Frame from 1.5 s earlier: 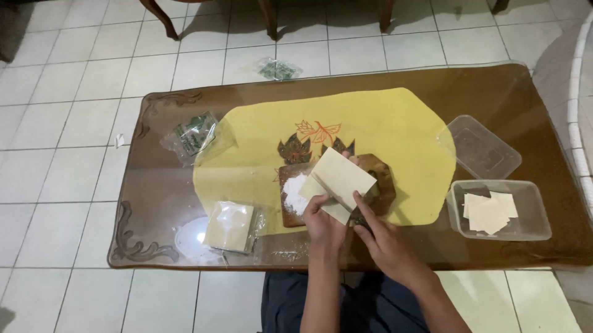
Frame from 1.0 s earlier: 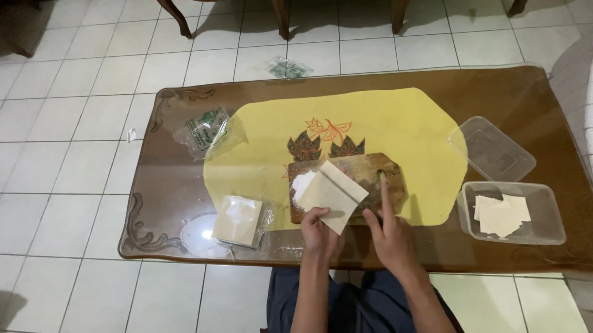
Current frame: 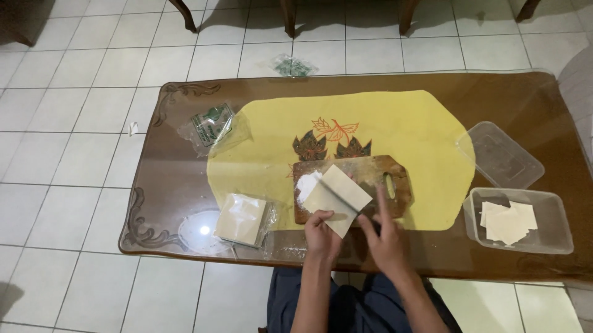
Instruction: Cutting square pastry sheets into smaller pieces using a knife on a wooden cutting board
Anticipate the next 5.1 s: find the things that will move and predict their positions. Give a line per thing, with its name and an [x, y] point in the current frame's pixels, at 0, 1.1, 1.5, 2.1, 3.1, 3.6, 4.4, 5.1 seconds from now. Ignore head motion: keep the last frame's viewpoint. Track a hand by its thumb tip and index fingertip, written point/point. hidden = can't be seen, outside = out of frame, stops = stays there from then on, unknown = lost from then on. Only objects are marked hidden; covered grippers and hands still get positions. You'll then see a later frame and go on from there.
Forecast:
black-handled knife: [356, 210] [356, 211] [342, 216] [354, 213] [344, 214] [359, 202] [351, 211] [364, 203]
left hand: [332, 211]/[334, 189] [332, 210]/[333, 180] [333, 209]/[336, 179] [336, 210]/[337, 188] [337, 209]/[343, 196] [334, 209]/[337, 194] [337, 209]/[344, 196] [338, 209]/[341, 193]
right hand: [359, 217]/[379, 184] [358, 222]/[381, 189] [350, 228]/[371, 195] [357, 220]/[381, 191] [351, 226]/[370, 194] [365, 213]/[391, 186] [354, 221]/[380, 190] [366, 211]/[392, 184]

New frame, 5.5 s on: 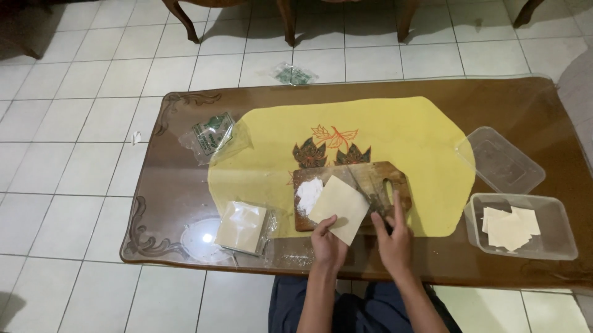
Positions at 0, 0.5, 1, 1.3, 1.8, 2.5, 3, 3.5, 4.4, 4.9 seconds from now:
stack of square pastry sheets: [340, 209] [338, 209] [345, 209] [359, 208] [354, 214] [338, 206] stops
black-handled knife: [372, 203] [363, 214] [380, 197] [403, 181] [393, 173] [361, 208] [351, 216] [353, 215] [363, 210] [356, 216]
left hand: [336, 216]/[339, 198] [333, 214]/[334, 200] [344, 216]/[347, 204] [336, 214]/[352, 194] [350, 215]/[356, 208] [340, 217]/[339, 198] stops
right hand: [373, 214]/[398, 189] [364, 221]/[381, 194] [360, 223]/[369, 210] [378, 210]/[403, 184] [386, 198]/[404, 168] [370, 220]/[390, 185] [357, 226]/[373, 196] [358, 224]/[371, 196] [368, 219]/[383, 190] [361, 221]/[373, 194]

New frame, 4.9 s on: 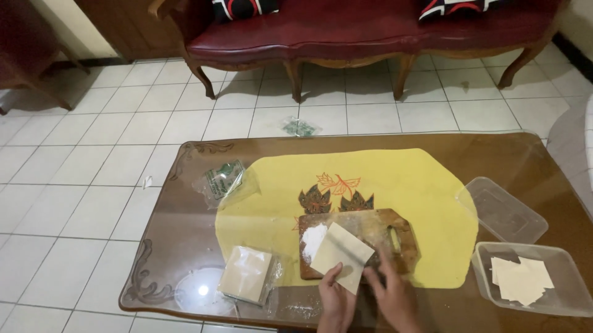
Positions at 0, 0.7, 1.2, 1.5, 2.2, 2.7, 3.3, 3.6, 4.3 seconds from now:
stack of square pastry sheets: [342, 257] [340, 258] [343, 234] [349, 248] [343, 251] [345, 252] [342, 252] [338, 252] [359, 252]
black-handled knife: [362, 265] [368, 257] [379, 225] [364, 252] [363, 248] [361, 254] [380, 249] [372, 250] [411, 223]
left hand: [341, 264]/[342, 246] [340, 262]/[340, 245] [340, 240]/[345, 230] [349, 246]/[350, 232] [341, 250]/[349, 240] [345, 246]/[353, 235] [340, 250]/[344, 241] [339, 251]/[342, 240] [335, 256]/[349, 242]
right hand: [367, 270]/[378, 242] [368, 263]/[381, 235] [388, 235]/[389, 213] [374, 257]/[389, 230] [369, 251]/[389, 228] [367, 259]/[385, 236] [380, 253]/[392, 236] [376, 254]/[383, 237] [378, 256]/[392, 234]

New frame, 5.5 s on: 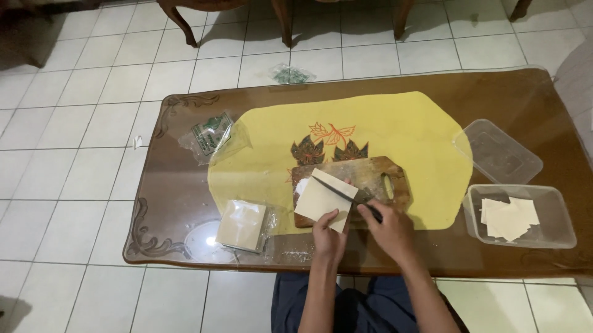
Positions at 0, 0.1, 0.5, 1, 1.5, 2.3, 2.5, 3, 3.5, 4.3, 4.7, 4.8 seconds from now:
black-handled knife: [347, 198] [341, 205] [351, 197] [347, 203] [360, 199] [358, 196] [349, 207] [361, 199] [373, 191] [356, 205] [354, 200] [343, 213]
left hand: [341, 202]/[335, 186] [344, 198]/[343, 187] [345, 207]/[344, 199] [349, 199]/[349, 191] [344, 205]/[343, 200] [342, 208]/[341, 202] [348, 198]/[346, 188] [342, 209]/[342, 203] [345, 210]/[342, 203] [342, 211]/[341, 204] [336, 209]/[334, 204] [336, 210]/[336, 203]
right hand: [357, 209]/[363, 213] [351, 213]/[353, 218] [363, 202]/[363, 212] [354, 208]/[357, 214] [363, 201]/[363, 207] [365, 202]/[365, 207] [353, 211]/[355, 217] [368, 203]/[364, 206] [377, 198]/[373, 206] [364, 206]/[363, 212] [360, 205]/[360, 213] [349, 217]/[350, 222]

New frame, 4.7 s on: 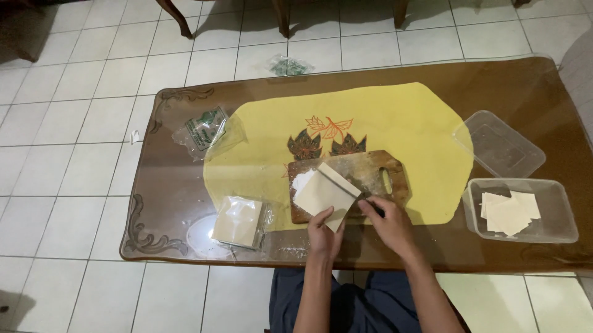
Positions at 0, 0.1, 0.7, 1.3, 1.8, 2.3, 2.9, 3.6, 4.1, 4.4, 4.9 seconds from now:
black-handled knife: [352, 194] [341, 208] [343, 204] [349, 196] [344, 205] [342, 206] [349, 195] [340, 209] stops
right hand: [358, 200]/[358, 208] [347, 212]/[348, 217] [349, 210]/[348, 212] [355, 201]/[356, 204] [350, 212]/[346, 212] [349, 210]/[348, 218] [355, 202]/[361, 205] [344, 212]/[344, 220] [347, 209]/[344, 220] [350, 207]/[348, 214] [347, 206]/[347, 213]

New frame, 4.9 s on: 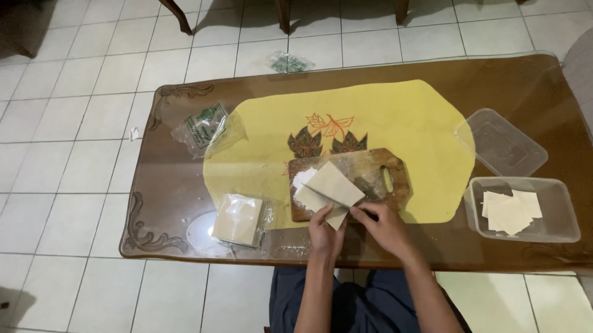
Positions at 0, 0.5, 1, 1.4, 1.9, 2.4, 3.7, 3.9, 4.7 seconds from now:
stack of square pastry sheets: [329, 195] [330, 195] [330, 196] [329, 197] [329, 196] [329, 195] [326, 197] [327, 197] [342, 197]
black-handled knife: [341, 203] [339, 207] [347, 203] [348, 193] [345, 203] [345, 205] [367, 198] [368, 193] [387, 169]
right hand: [348, 205]/[348, 212] [342, 213]/[340, 218] [352, 207]/[351, 210] [358, 201]/[359, 209] [350, 208]/[350, 210] [352, 210]/[350, 213] [368, 199]/[361, 204] [369, 194]/[363, 200] [365, 200]/[374, 209]

